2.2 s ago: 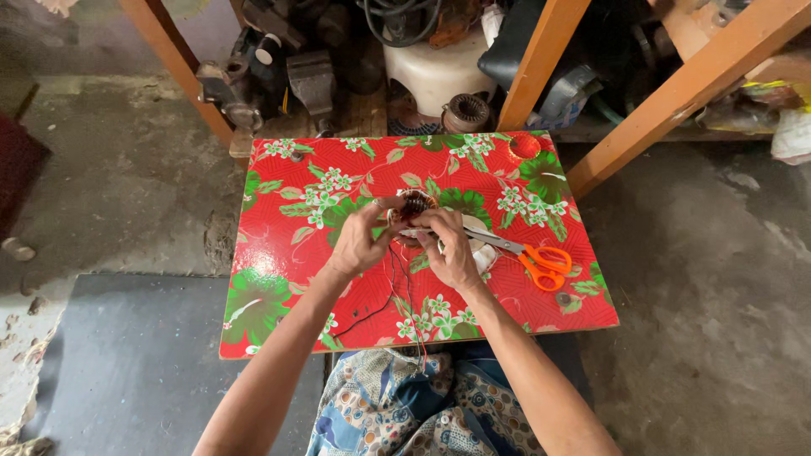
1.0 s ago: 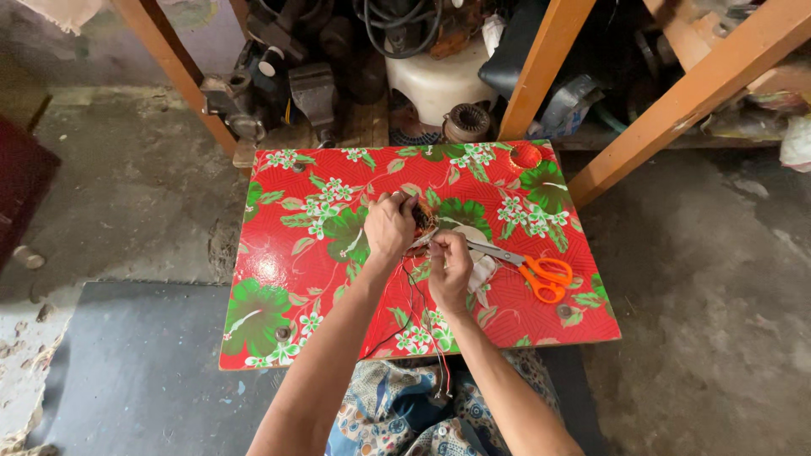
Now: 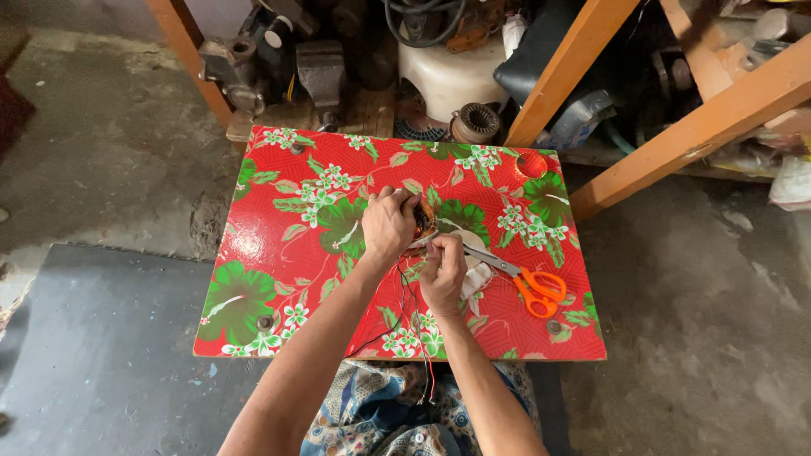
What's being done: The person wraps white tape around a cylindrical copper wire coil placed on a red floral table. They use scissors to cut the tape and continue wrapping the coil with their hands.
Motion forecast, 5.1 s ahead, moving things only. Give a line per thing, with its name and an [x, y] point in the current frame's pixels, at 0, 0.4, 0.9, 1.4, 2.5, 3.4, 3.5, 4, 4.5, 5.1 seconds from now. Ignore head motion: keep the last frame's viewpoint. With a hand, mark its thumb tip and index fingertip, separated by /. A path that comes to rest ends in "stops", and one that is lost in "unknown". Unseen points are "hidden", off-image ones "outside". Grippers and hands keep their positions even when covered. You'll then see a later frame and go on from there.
right hand: [433, 244]/[436, 245] [431, 243]/[434, 245] [432, 243]/[433, 242] [433, 251]/[432, 244] [432, 247]/[435, 246] [428, 238]/[420, 215] [428, 240]/[422, 231] [432, 242]/[435, 226] [414, 254]/[411, 266] [420, 250]/[414, 266]

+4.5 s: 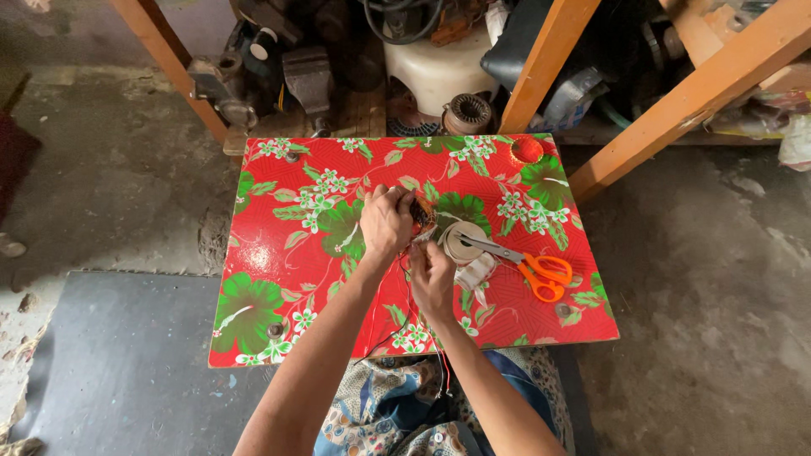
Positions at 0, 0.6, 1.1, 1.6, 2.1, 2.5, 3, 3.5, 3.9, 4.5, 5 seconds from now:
right hand: [412, 247]/[411, 259] [418, 243]/[413, 260] [417, 244]/[417, 256] [427, 245]/[429, 249] [426, 245]/[429, 243] [425, 244]/[429, 244] stops

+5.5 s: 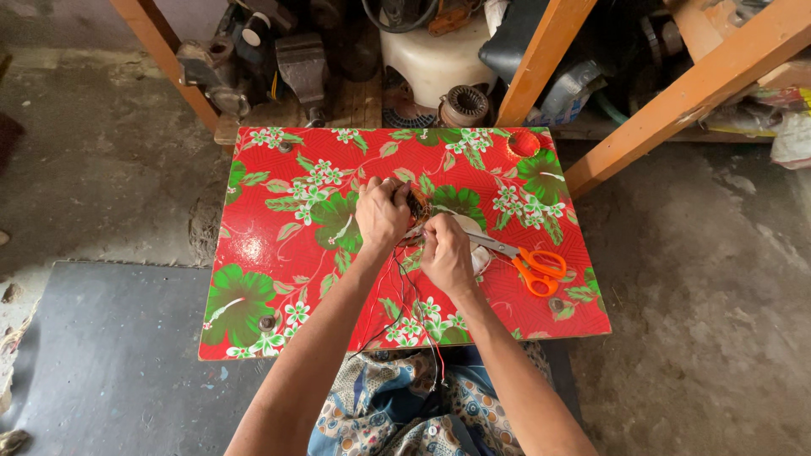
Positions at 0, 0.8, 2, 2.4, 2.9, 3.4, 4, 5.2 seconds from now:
left hand: [404, 188]/[401, 186] [405, 189]/[402, 188] [404, 188]/[401, 188] [398, 179]/[390, 174] [414, 244]/[407, 228] [410, 237]/[410, 226] [422, 238]/[415, 224] [412, 236]/[413, 226]

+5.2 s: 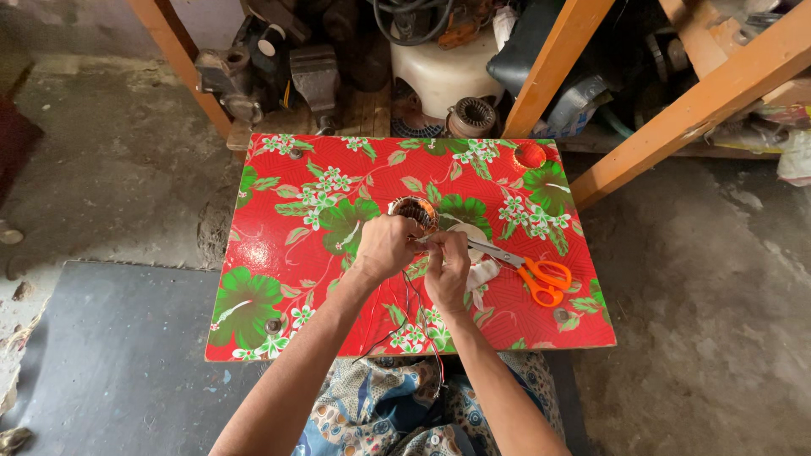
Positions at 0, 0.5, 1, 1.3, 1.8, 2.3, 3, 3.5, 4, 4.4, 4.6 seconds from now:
right hand: [434, 244]/[433, 244] [436, 249]/[429, 242] [426, 249]/[428, 245] [430, 245]/[429, 245] [428, 254]/[426, 242] [424, 255]/[428, 237] [422, 246]/[425, 234] [428, 248]/[424, 224] [434, 248]/[425, 244] stops

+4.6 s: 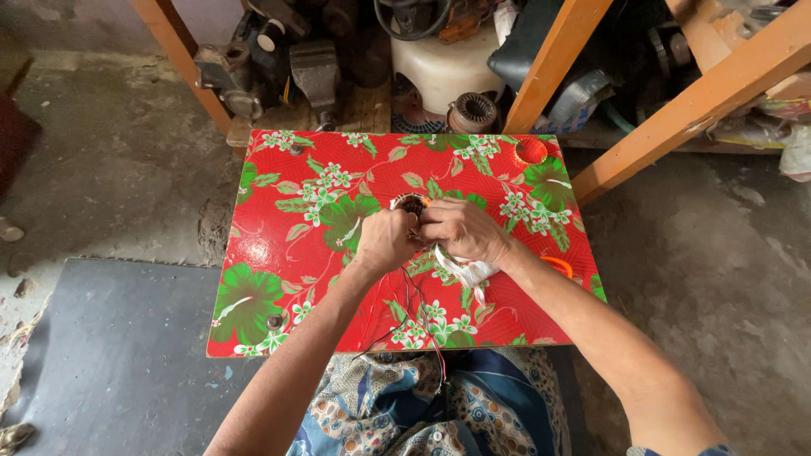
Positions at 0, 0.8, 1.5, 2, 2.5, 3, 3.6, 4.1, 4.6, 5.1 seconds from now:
copper wire coil (motor stator) with lead wires: [411, 215] [412, 216] [410, 215] [414, 220] [412, 224] [404, 245] [410, 244] [412, 245] [410, 223] [410, 231]
left hand: [427, 241]/[409, 235] [429, 244]/[409, 234] [421, 241]/[406, 234] [420, 261]/[421, 235] [409, 198]/[404, 199] [406, 248]/[398, 220] [408, 241]/[395, 215] [351, 217]/[398, 213] [366, 200]/[395, 195] [424, 248]/[420, 224]
right hand: [440, 241]/[427, 238] [440, 242]/[430, 239] [438, 245]/[422, 244] [436, 239]/[440, 231] [458, 289]/[463, 272] [460, 285]/[464, 270] [462, 284]/[466, 273] stops

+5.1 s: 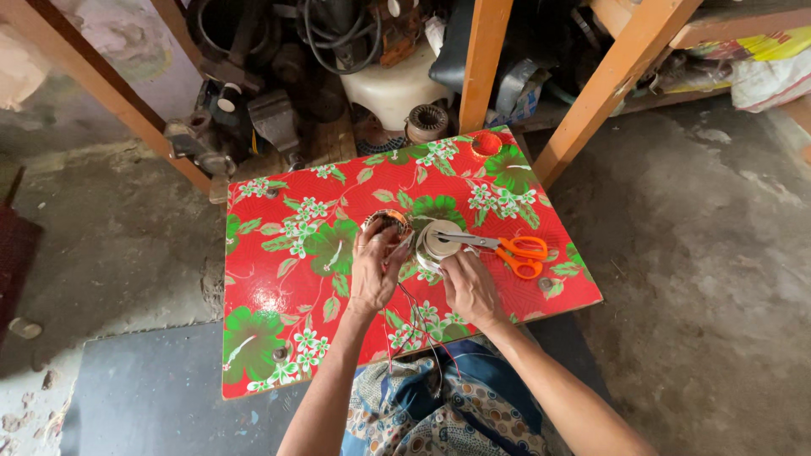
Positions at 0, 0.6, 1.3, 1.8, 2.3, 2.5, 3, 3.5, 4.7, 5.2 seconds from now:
left hand: [403, 246]/[395, 226] [394, 242]/[394, 230] [392, 236]/[392, 227] [394, 237]/[392, 228] [394, 238]/[390, 228] [394, 238]/[391, 227] [395, 240]/[392, 230] [340, 251]/[342, 238] [411, 307]/[430, 306] [444, 319]/[464, 320]
right hand: [446, 274]/[445, 265] [404, 251]/[407, 247] [403, 244]/[405, 241] [407, 238]/[409, 240] [403, 233]/[405, 213] [399, 236]/[400, 208] [400, 237]/[396, 220] [404, 265]/[400, 256] [419, 265]/[418, 259] [420, 267]/[417, 260]

